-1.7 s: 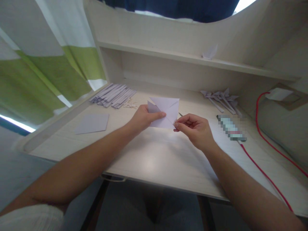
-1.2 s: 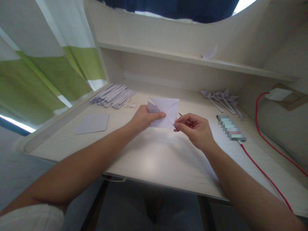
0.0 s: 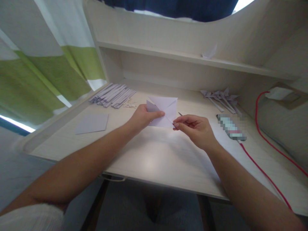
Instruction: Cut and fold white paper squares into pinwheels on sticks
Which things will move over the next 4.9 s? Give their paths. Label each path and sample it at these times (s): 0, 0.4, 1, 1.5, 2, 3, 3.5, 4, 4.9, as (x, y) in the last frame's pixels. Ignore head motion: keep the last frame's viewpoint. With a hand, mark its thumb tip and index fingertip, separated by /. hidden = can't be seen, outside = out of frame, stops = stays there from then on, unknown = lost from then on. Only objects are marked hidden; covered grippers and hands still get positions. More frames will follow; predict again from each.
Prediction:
white creased paper square: (162, 111) (163, 112) (163, 112) (163, 112) (163, 113) (158, 106) outside outside outside
black-handled scissors: (181, 115) (181, 115) (181, 115) (181, 115) (181, 115) (189, 121) (186, 120) (212, 70) (229, 82)
left hand: (167, 114)/(162, 116) (168, 115)/(162, 117) (168, 115)/(162, 116) (167, 115)/(162, 117) (167, 115)/(161, 118) (162, 108)/(156, 108) outside unknown
right hand: (174, 124)/(174, 124) (174, 126)/(173, 125) (174, 126)/(173, 124) (173, 126)/(172, 124) (174, 126)/(173, 125) (190, 126)/(192, 123) (185, 122)/(185, 121) (189, 95)/(199, 93) (199, 101)/(220, 99)

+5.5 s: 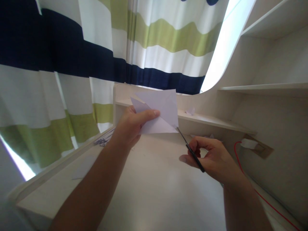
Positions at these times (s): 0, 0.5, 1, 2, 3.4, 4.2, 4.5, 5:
white creased paper square: (158, 112) (158, 112) (157, 112) (156, 110) (185, 122) (173, 121) (170, 119) (166, 147)
black-handled scissors: (191, 150) (190, 149) (190, 148) (192, 151) (217, 130) (199, 131) (179, 166) (173, 173)
left hand: (163, 112)/(162, 106) (164, 112)/(161, 106) (164, 111)/(161, 105) (161, 109)/(158, 104) (191, 143)/(191, 134) (177, 123)/(173, 123) (173, 121)/(169, 121) (169, 151)/(165, 148)
right hand: (179, 158)/(193, 157) (179, 158)/(194, 157) (179, 157)/(195, 157) (182, 162)/(194, 158) (197, 128)/(201, 131) (185, 133)/(192, 136) (178, 173)/(183, 170) (178, 175)/(178, 179)

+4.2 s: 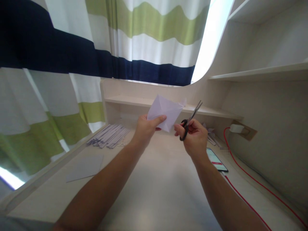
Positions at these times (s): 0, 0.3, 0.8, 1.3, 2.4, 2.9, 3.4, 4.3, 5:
white creased paper square: (165, 114) (161, 112) (160, 140) (162, 146) (165, 146) (167, 148) (165, 147) stops
black-handled scissors: (189, 121) (174, 157) (169, 163) (168, 170) stops
left hand: (168, 115)/(164, 115) (164, 114)/(160, 114) (163, 143)/(159, 141) (165, 149)/(162, 147) (166, 150)/(164, 148) (168, 152)/(165, 151) (167, 151)/(164, 150) stops
right hand: (176, 124)/(183, 127) (174, 163)/(178, 160) (174, 165)/(174, 168) (170, 164)/(167, 158) (170, 164)/(169, 165) (170, 162)/(171, 162) (169, 163)/(171, 161) (169, 161)/(171, 162) (169, 165)/(170, 162)

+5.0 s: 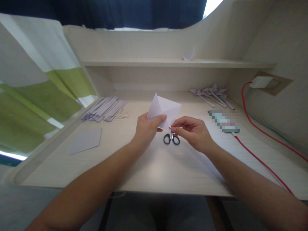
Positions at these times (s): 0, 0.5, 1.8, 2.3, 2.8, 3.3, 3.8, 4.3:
white creased paper square: (164, 111) (164, 111) (166, 113) (165, 112) (163, 110) (159, 107) (157, 106) (156, 106)
left hand: (167, 114)/(163, 115) (167, 115)/(164, 116) (169, 116)/(165, 117) (169, 116)/(165, 116) (166, 114)/(163, 115) (163, 110)/(159, 112) (161, 108)/(156, 109) (159, 108)/(155, 109)
right hand: (171, 130)/(172, 127) (171, 130)/(172, 130) (171, 130)/(176, 128) (171, 130)/(179, 127) (173, 128)/(180, 125) (173, 139)/(178, 140) (175, 138)/(181, 139) (177, 140)/(181, 140)

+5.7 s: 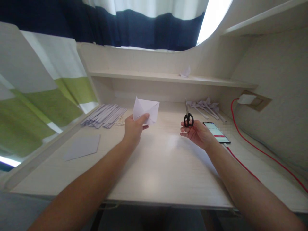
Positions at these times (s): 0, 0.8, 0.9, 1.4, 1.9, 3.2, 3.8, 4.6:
black-handled scissors: (188, 115) (192, 114) (190, 117) (174, 132) (170, 139) stops
right hand: (188, 122)/(185, 122) (192, 121)/(190, 124) (189, 123)/(186, 126) (171, 142)/(170, 141) (167, 149)/(170, 148) (164, 149)/(174, 149) stops

